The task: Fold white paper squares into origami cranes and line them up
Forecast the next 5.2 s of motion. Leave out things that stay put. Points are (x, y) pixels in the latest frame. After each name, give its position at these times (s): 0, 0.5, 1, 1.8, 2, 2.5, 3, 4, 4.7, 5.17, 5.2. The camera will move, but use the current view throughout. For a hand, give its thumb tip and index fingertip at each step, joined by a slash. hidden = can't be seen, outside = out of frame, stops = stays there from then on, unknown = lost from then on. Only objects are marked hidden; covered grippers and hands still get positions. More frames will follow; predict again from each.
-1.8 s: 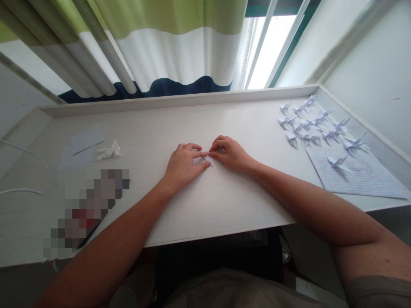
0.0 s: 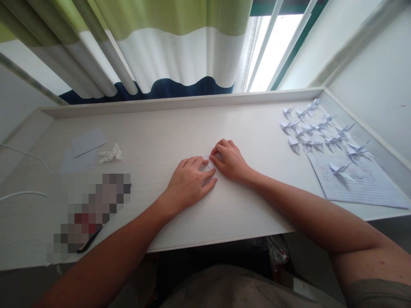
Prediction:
left hand: (213, 178)/(214, 174) (211, 175)/(213, 173) (209, 165)/(207, 167) (201, 164)/(205, 163) (204, 167)/(206, 166) (208, 174)/(207, 166) (208, 173)/(208, 166) (208, 173)/(213, 166) (208, 173)/(216, 168) (216, 167)/(214, 164) (217, 167)/(215, 164)
right hand: (212, 157)/(212, 159) (213, 161)/(207, 162) (213, 164)/(216, 165) (210, 168)/(209, 168) (210, 169)/(208, 169) (210, 171)/(212, 171) (213, 164)/(209, 159) (216, 160)/(213, 161) (219, 161)/(218, 163) stops

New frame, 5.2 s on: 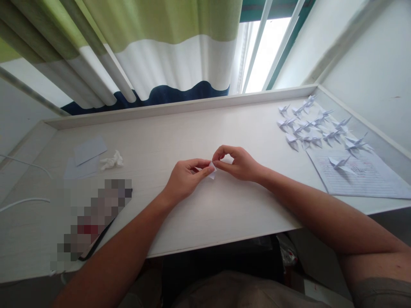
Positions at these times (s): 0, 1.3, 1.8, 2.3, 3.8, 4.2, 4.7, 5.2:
left hand: (216, 168)/(214, 165) (215, 165)/(213, 174) (211, 167)/(209, 179) (208, 168)/(210, 163) (201, 172)/(203, 165) (204, 169)/(208, 170) stops
right hand: (215, 163)/(216, 165) (211, 162)/(213, 168) (215, 169)/(206, 166) (211, 163)/(215, 167) (211, 175)/(208, 176) (212, 172)/(211, 174) (210, 176)/(209, 176) (213, 172)/(209, 173)

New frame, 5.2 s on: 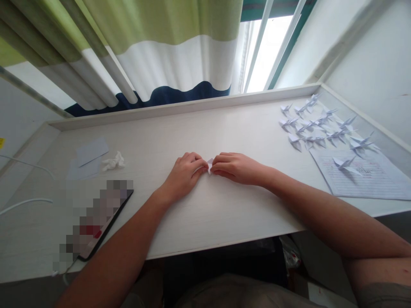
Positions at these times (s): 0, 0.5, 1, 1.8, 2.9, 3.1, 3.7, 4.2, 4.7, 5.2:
left hand: (205, 168)/(208, 171) (206, 173)/(210, 165) (209, 170)/(209, 164) (205, 170)/(208, 164) (203, 165)/(203, 168) (202, 166)/(203, 164) (208, 165)/(207, 160) (206, 166)/(208, 162) (210, 175)/(210, 171) (207, 174)/(208, 172)
right hand: (214, 173)/(211, 174) (215, 170)/(213, 171) (216, 169)/(214, 172) (214, 167)/(212, 169) (215, 164)/(213, 166) (214, 165)/(213, 167) (211, 164)/(212, 165) (214, 162)/(215, 163) (219, 160)/(219, 158) (220, 173)/(213, 173)

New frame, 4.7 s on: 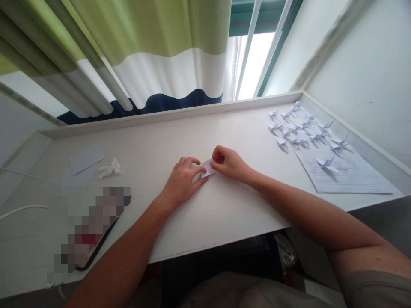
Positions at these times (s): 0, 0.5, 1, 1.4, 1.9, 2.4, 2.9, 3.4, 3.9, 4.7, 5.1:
left hand: (206, 178)/(205, 175) (202, 177)/(204, 176) (203, 175)/(204, 175) (199, 169)/(201, 168) (207, 170)/(200, 166) (204, 169)/(209, 164) (205, 169)/(208, 166) (208, 173)/(211, 166) (208, 172)/(209, 165) (211, 165)/(207, 168) (208, 167)/(202, 162)
right hand: (214, 164)/(213, 162) (214, 176)/(208, 176) (212, 172)/(211, 174) (210, 164)/(209, 157) (209, 166)/(208, 165) (210, 166)/(211, 169) (211, 167)/(205, 167) (213, 164)/(210, 167) (215, 162)/(211, 163) (210, 164)/(204, 163) (208, 163)/(205, 162)

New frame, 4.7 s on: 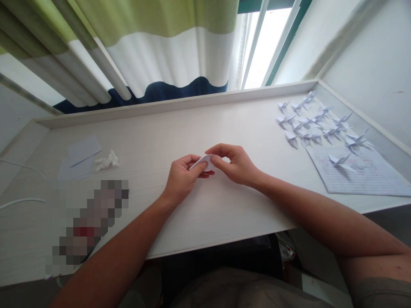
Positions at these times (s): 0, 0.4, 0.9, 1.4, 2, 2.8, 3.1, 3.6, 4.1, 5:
small folded white origami paper: (205, 162) (206, 163) (203, 164) (203, 165) (208, 165) (211, 163) (210, 164) (214, 161) (215, 163) (211, 161)
left hand: (213, 161)/(208, 163) (209, 162)/(203, 156) (206, 163)/(199, 158) (205, 155)/(203, 161) (213, 163)/(210, 161) (213, 162)/(211, 166) (211, 158)/(212, 165) (217, 166)/(212, 168) (216, 162)/(215, 170) (211, 159)/(206, 162)
right hand: (212, 159)/(205, 158) (210, 158)/(206, 157) (211, 168)/(210, 170) (209, 164)/(208, 154) (214, 155)/(211, 156) (208, 159)/(209, 163) (208, 156)/(209, 162) (211, 153)/(212, 160) (210, 154)/(212, 162) (211, 160)/(211, 163)

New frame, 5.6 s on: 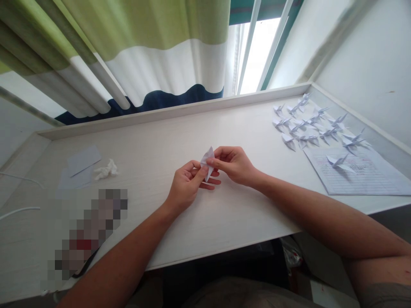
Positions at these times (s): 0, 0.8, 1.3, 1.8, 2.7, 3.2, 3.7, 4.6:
small folded white origami paper: (207, 163) (209, 172) (210, 175) stops
left hand: (213, 165)/(206, 173) (219, 171)/(217, 173) (214, 166)/(218, 172) (214, 167)/(220, 171) (214, 168)/(219, 175) (212, 166)/(217, 172) (212, 166)/(216, 171) (214, 167)/(218, 174)
right hand: (205, 162)/(211, 164) (206, 163)/(210, 166) (207, 162)/(211, 168) (213, 148)/(215, 165) (210, 160)/(209, 166) (209, 160)/(210, 164) (209, 159)/(208, 163) (207, 167)/(211, 169)

